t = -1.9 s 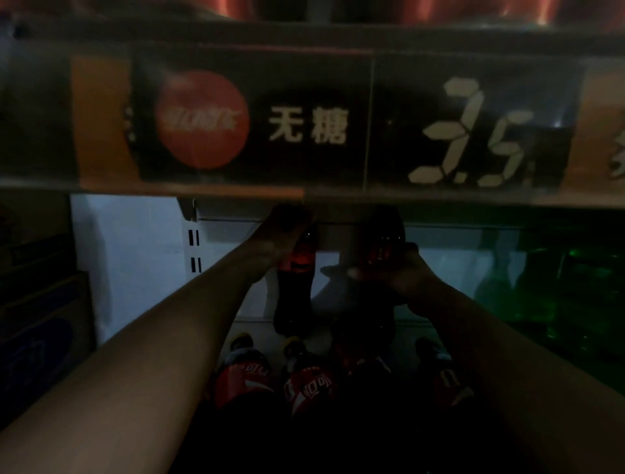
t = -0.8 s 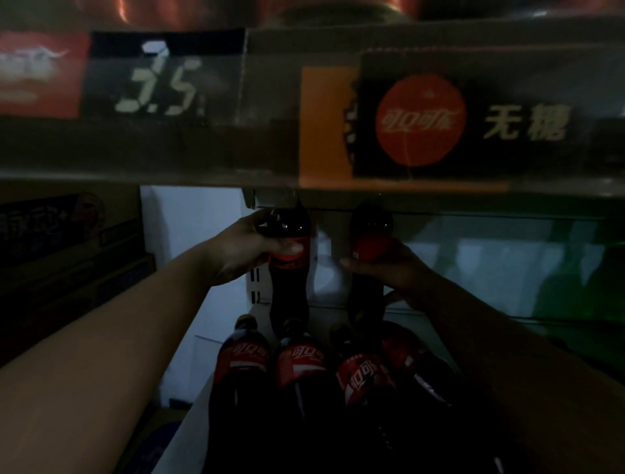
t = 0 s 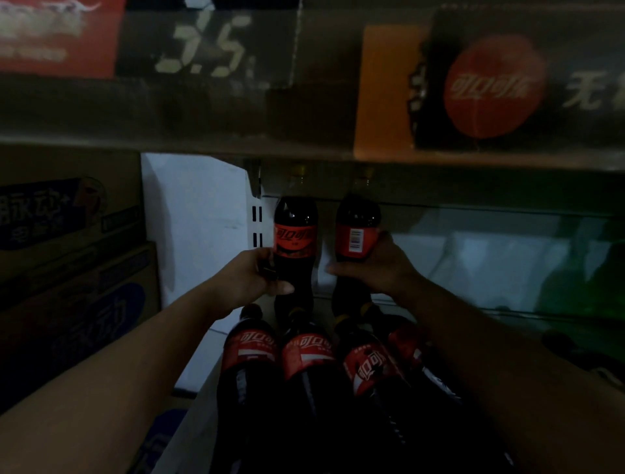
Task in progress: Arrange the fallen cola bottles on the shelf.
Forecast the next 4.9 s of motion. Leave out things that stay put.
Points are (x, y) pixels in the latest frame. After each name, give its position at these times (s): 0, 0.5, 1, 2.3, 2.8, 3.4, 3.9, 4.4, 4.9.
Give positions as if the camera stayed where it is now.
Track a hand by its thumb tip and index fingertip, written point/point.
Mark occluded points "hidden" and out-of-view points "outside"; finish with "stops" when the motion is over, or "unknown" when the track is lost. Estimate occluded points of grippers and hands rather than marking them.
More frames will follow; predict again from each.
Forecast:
cola bottle with black-lettered red label: (295, 250) (293, 250) (293, 249) (289, 245) (310, 247) (357, 251) stops
cola bottle with red and blue label: (356, 250) (347, 254) (350, 252) (349, 249) (377, 250) stops
cola bottle with black-lettered red label: (422, 365) (422, 365) (422, 365) (422, 365) (422, 365) (450, 405) (454, 348) (475, 320) (466, 317)
cola bottle with red FIFA label: (596, 379) (596, 379) (596, 379) (596, 379) (596, 379) outside outside outside outside
left hand: (288, 291)/(295, 264) (284, 288)/(291, 259) (293, 291)/(298, 265) (291, 283)/(284, 250) (349, 260)/(336, 254) (479, 327)/(416, 309) (492, 280)/(440, 268) (481, 304)/(483, 237) (471, 337)/(464, 258)
right hand: (321, 274)/(345, 244) (335, 291)/(344, 254) (341, 294)/(340, 266) (334, 279)/(357, 244) unknown

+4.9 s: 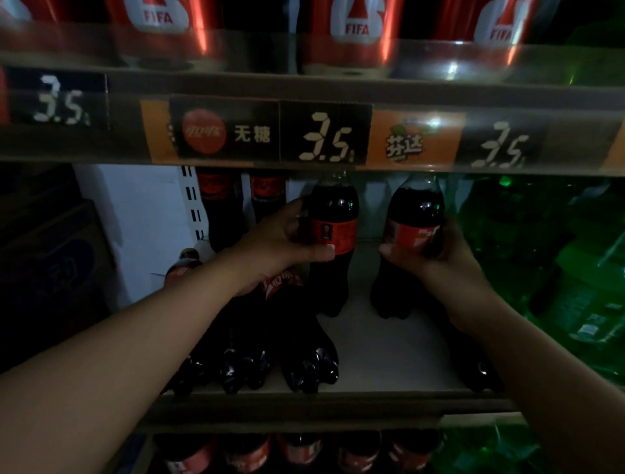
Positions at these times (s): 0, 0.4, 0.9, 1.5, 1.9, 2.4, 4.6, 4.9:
cola bottle with black-lettered red label: (332, 242) (333, 242) (337, 243) (342, 239) (328, 219) (323, 200) (332, 207) (332, 207)
cola bottle with red FIFA label: (409, 242) (404, 247) (402, 245) (397, 240) (369, 221) (358, 202) (389, 214) (389, 214)
cola bottle with red FIFA label: (473, 360) (473, 360) (473, 360) (473, 360) (473, 360) (473, 360) (473, 360) (461, 317)
left hand: (329, 255)/(326, 201) (342, 268)/(326, 220) (338, 277)/(331, 230) (344, 277)/(332, 231) (343, 245)/(326, 212) (331, 225)/(318, 198) (301, 246)/(284, 253) (321, 286)/(291, 272)
right hand: (386, 251)/(413, 216) (372, 267)/(407, 229) (383, 278)/(404, 230) (385, 283)/(403, 237) (362, 249)/(371, 219) (353, 225)/(360, 204) (364, 252)/(371, 245) (431, 281)/(447, 282)

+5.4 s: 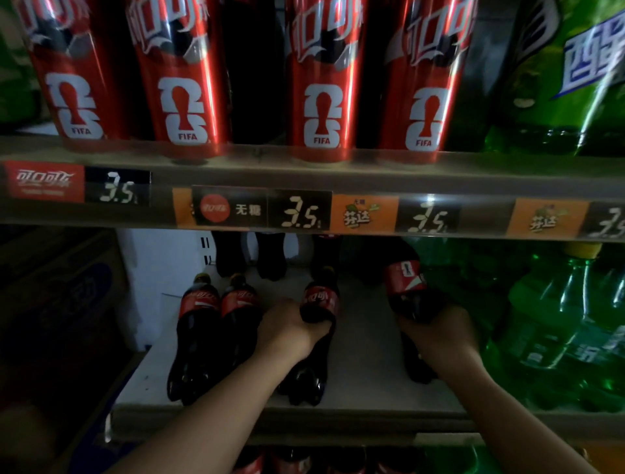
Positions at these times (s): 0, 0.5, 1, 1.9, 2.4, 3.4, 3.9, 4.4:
cola bottle with red FIFA label: (312, 337) (340, 293) (326, 299) (327, 296) (336, 294) (338, 261) stops
cola bottle with red FIFA label: (412, 303) (398, 294) (404, 297) (404, 301) (401, 297) (391, 262) (390, 263) (386, 267)
left hand: (329, 318)/(309, 317) (349, 314)/(334, 280) (329, 319)/(316, 277) (341, 335)/(321, 292) (351, 340)/(326, 290) (347, 300)/(326, 264) (347, 297)/(321, 262) (222, 280)/(206, 263)
right hand: (399, 319)/(408, 311) (375, 318)/(407, 286) (372, 329)/(409, 292) (385, 344)/(410, 306) (387, 354)/(404, 319) (380, 303)/(386, 284) (377, 304)/(391, 279) (267, 305)/(286, 301)

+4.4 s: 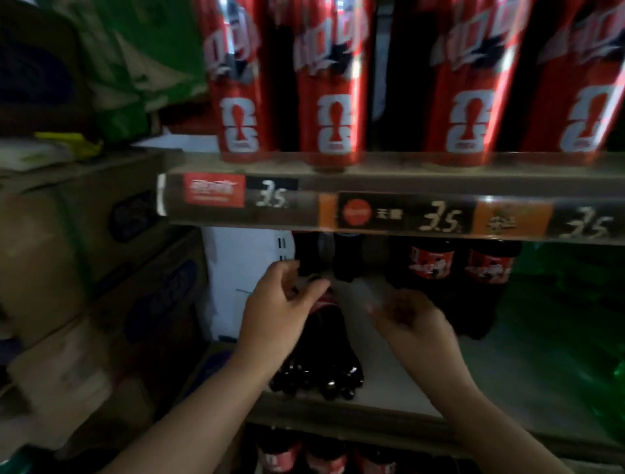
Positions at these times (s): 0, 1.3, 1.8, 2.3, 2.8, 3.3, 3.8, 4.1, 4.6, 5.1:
yellow-capped classic cola bottle: (291, 357) (277, 290) (276, 287) (280, 283) (296, 262) (293, 258) stops
yellow-capped classic cola bottle: (329, 342) (350, 295) (354, 296) (351, 290) (358, 262) (357, 257) (355, 256) (354, 254) (353, 255) (348, 257)
left hand: (327, 280)/(307, 263) (280, 320)/(277, 281) (284, 331)/(281, 293) (285, 329)/(281, 292) (300, 300)/(293, 270) (299, 296)/(290, 269) (297, 291)/(288, 263) (297, 290)/(288, 264) (295, 290)/(287, 262) (295, 293)/(276, 264)
right hand: (366, 306)/(382, 303) (323, 333)/(359, 300) (334, 355)/(354, 311) (332, 342)/(350, 309) (340, 304)/(358, 286) (338, 300)/(358, 283) (336, 297)/(357, 280) (337, 295)/(356, 279) (336, 297)/(353, 281) (335, 299)/(362, 273)

